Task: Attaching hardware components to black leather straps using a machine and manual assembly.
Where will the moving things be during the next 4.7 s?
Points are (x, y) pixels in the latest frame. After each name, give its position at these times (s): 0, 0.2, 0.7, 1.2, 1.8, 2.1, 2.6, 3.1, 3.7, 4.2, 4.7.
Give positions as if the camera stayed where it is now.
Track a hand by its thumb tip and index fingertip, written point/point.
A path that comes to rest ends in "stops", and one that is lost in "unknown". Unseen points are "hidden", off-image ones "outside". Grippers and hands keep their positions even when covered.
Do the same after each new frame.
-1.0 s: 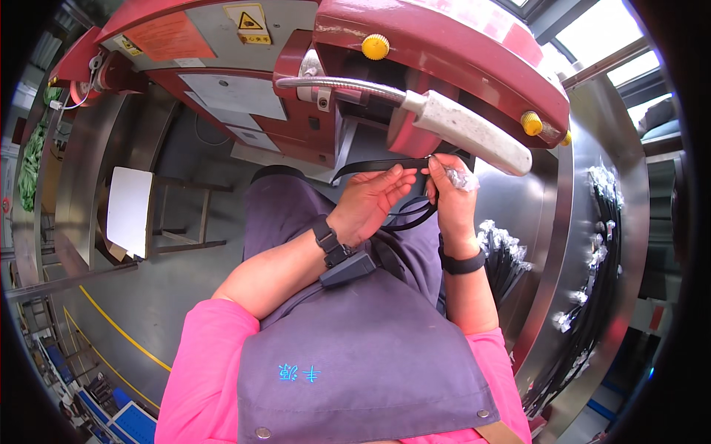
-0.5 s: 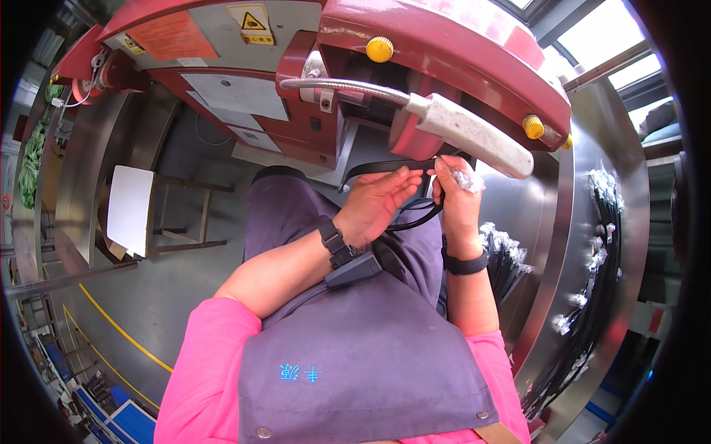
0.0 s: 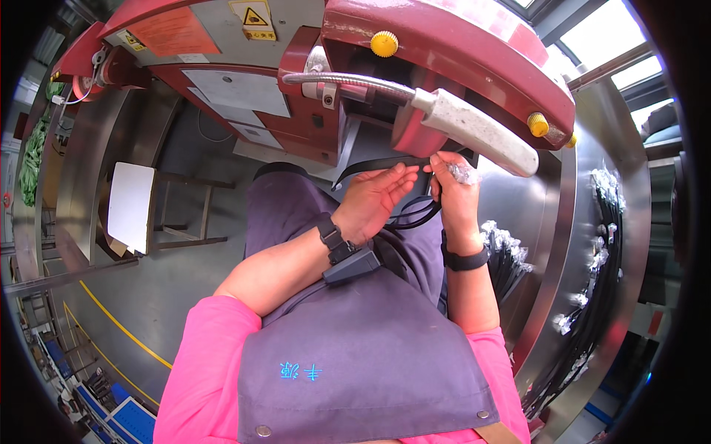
bunch of black leather straps with plastic-wrapped clasps: (431, 189) (435, 190) (423, 201) (427, 200) (432, 194) (432, 192) (437, 193) (433, 204) (453, 238) (384, 234) (364, 193)
left hand: (398, 167)/(408, 166) (406, 167)/(417, 166) (398, 178)/(407, 183) (397, 182)/(407, 169) (396, 170)/(405, 165) (393, 168)/(404, 164) (404, 169)/(413, 166) (407, 206)/(421, 205) (398, 245)/(397, 238) (302, 269)/(291, 270) (380, 194)/(394, 197)
right hand: (435, 157)/(433, 154) (444, 158)/(443, 154) (431, 202)/(436, 187) (440, 189)/(447, 180) (441, 160)/(440, 159) (438, 158)/(435, 157) (448, 159)/(445, 156) (459, 182)/(456, 175) (592, 254)/(569, 249) (514, 189)/(507, 193) (407, 213)/(399, 200)

